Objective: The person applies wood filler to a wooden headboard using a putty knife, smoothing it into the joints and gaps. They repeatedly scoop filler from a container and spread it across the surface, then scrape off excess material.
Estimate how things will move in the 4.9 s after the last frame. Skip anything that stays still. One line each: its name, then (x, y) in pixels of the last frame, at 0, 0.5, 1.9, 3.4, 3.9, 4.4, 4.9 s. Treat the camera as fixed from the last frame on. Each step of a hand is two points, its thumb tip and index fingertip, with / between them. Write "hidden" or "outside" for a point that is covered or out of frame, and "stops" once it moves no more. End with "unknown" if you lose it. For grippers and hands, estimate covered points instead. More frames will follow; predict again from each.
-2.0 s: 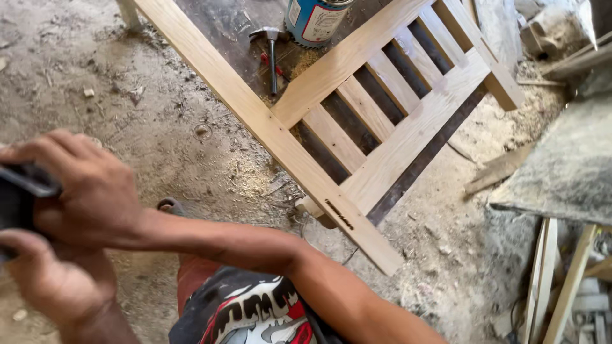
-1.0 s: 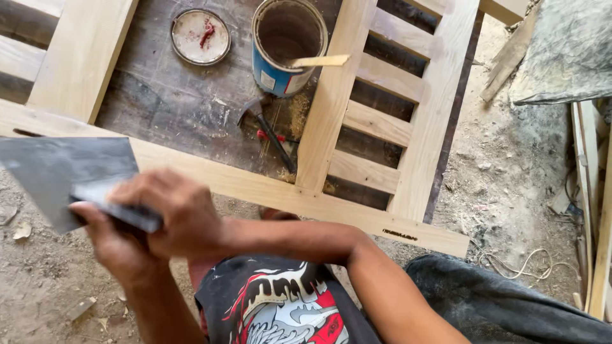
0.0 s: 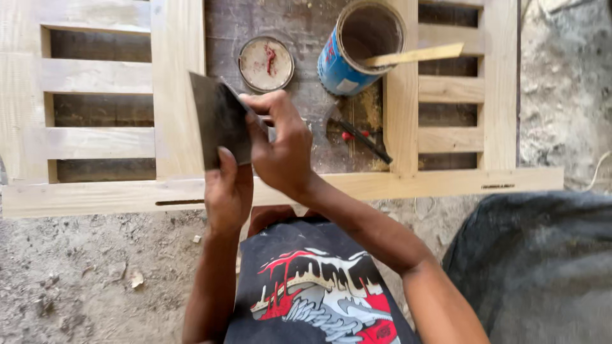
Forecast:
large metal scraper blade: (215, 122) (229, 111) (385, 165) (441, 228) (476, 248) (529, 281) (503, 260)
small metal scraper blade: (239, 103) (285, 131) (453, 233) (486, 195) (498, 246) (420, 306) outside
left hand: (215, 154)/(219, 126) (219, 147)/(232, 116) (399, 181)/(399, 189) (430, 222)/(442, 216) (470, 239)/(484, 236) (527, 273)/(532, 272) (516, 250)/(509, 244)
right hand: (246, 118)/(246, 107) (301, 140)/(294, 131) (437, 236)/(454, 226) (497, 180)/(526, 173) (509, 234)/(525, 237) (435, 299)/(442, 310) outside

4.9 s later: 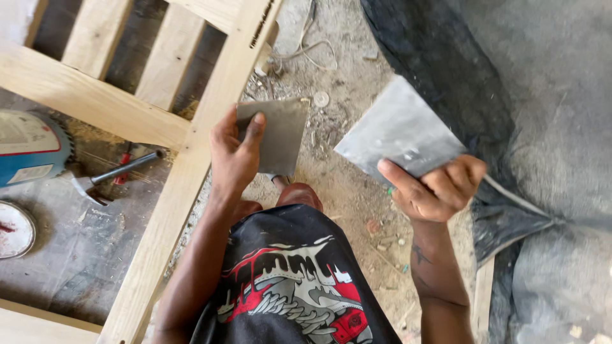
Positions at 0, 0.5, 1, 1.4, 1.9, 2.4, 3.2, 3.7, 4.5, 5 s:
large metal scraper blade: (274, 134) (239, 189) (229, 207) (227, 203) (258, 172) (254, 120) (241, 168) (231, 176) (123, 245) (77, 277)
small metal scraper blade: (400, 132) (359, 112) (290, 102) (260, 106) (298, 147) (366, 146) (377, 165) (396, 161) (145, 160) (28, 252)
left hand: (264, 116)/(265, 110) (226, 178)/(228, 168) (217, 215)/(217, 202) (211, 216)/(214, 199) (237, 180)/(240, 163) (283, 161)/(294, 136) (266, 181)/(275, 163) (229, 184)/(224, 172) (100, 256)/(115, 238) (53, 284)/(72, 268)
right hand: (403, 163)/(384, 163) (385, 157)/(399, 134) (301, 84)/(309, 65) (278, 67)/(302, 51) (306, 139)/(323, 127) (383, 163)/(386, 158) (376, 139)/(387, 127) (379, 136)/(383, 133) (150, 153)/(148, 148) (56, 250)/(54, 247)

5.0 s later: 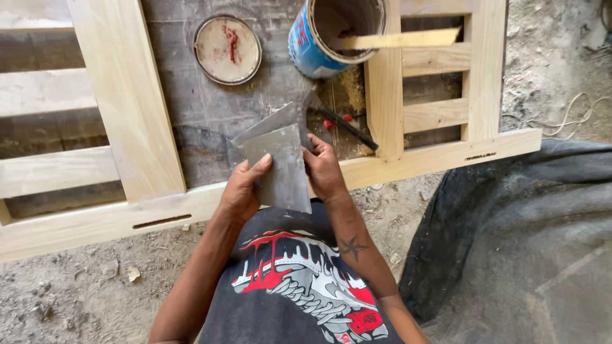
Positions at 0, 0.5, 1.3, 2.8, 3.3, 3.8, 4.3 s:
large metal scraper blade: (277, 170) (227, 110) (229, 75) (276, 29) (253, 34) (266, 36) (262, 31)
small metal scraper blade: (275, 120) (197, 78) (219, 22) (239, 11) (218, 21) (223, 19) (217, 14)
wooden stir stick: (394, 40) (405, 23) (391, 50) (411, 72) (374, 97) (402, 96) (402, 93)
left hand: (265, 158)/(275, 158) (206, 109)/(213, 103) (210, 68)/(215, 63) (251, 19)/(263, 31) (232, 20)/(244, 31) (241, 23)/(256, 31) (235, 17)/(253, 25)
right hand: (296, 143)/(290, 137) (409, 14)/(400, 17) (425, 45)/(407, 49) (448, 106)/(436, 98) (390, 139)/(388, 126) (431, 131)/(421, 124) (437, 140)/(424, 129)

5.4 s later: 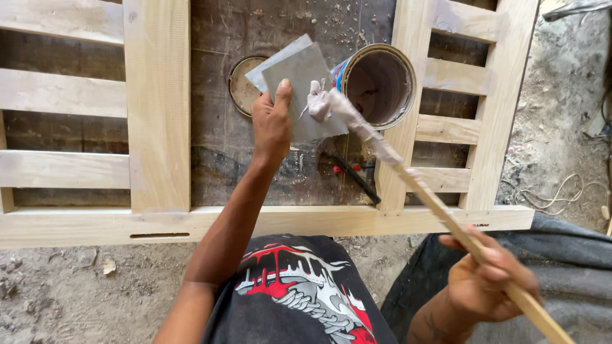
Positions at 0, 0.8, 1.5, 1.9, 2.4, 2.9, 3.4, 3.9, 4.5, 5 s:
large metal scraper blade: (304, 94) (246, 121) (225, 163) (205, 153) (205, 152) (208, 147) stops
small metal scraper blade: (268, 67) (224, 85) (281, 110) (281, 96) (275, 90) (271, 97) (277, 93) stops
wooden stir stick: (435, 205) (392, 128) stops
left hand: (283, 80)/(299, 84) (225, 114)/(242, 113) (208, 148)/(225, 149) (184, 144)/(201, 146) (184, 146)/(200, 144) (187, 142)/(204, 141) stops
right hand: (505, 268)/(497, 247) (383, 171)/(383, 177) (285, 111)/(293, 106) (279, 84)/(287, 80) (276, 87)/(278, 82) (271, 91)/(275, 86) (275, 88)/(281, 84) stops

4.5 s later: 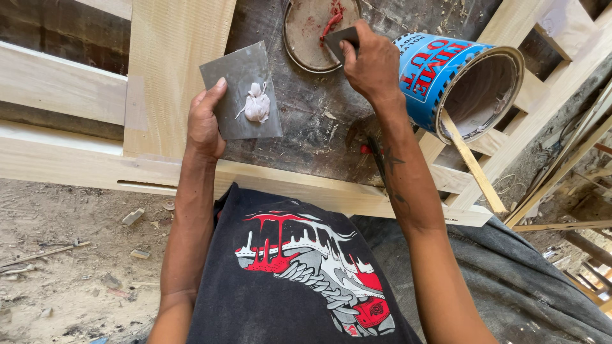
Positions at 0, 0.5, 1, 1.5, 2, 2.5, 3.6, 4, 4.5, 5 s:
large metal scraper blade: (242, 93) (239, 90) (239, 92) (244, 88) (311, 150) (386, 253) (500, 288) (528, 277) (561, 261) (594, 244)
small metal scraper blade: (341, 43) (346, 46) (344, 47) (342, 74) (329, 205) hidden (504, 307) (542, 292) (571, 271) outside
left hand: (220, 80)/(237, 80) (217, 81)/(233, 81) (217, 82)/(234, 81) (221, 77)/(237, 75) (298, 141)/(311, 131) (390, 252)/(388, 237) (508, 285)/(503, 278) (534, 274)/(528, 267) (563, 262)/(556, 254) (602, 244)/(590, 236)
right hand: (342, 41)/(350, 38) (347, 41)/(358, 37) (344, 42)/(353, 41) (334, 66)/(342, 52) (347, 203)/(338, 198) (405, 297)/(406, 290) (502, 310)/(509, 308) (536, 295)/(540, 293) (570, 274)/(571, 271) outside

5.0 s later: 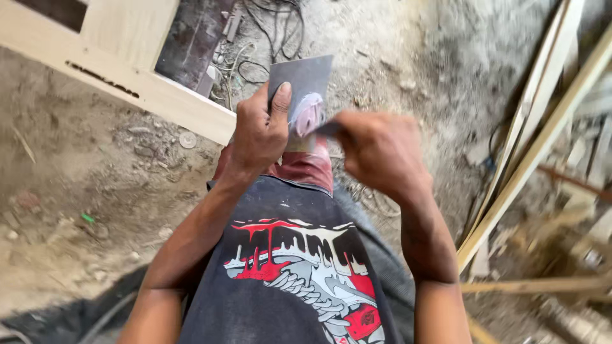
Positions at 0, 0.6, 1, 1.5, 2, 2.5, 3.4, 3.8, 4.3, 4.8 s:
large metal scraper blade: (298, 101) (302, 41) outside outside outside outside outside outside outside outside
small metal scraper blade: (327, 128) (330, 22) outside outside outside outside outside outside outside outside
left hand: (290, 81)/(294, 87) (278, 39)/(290, 54) outside/(195, 18) outside outside outside outside outside outside outside
right hand: (341, 117)/(330, 115) (344, 31)/(349, 20) outside outside outside outside outside outside outside outside

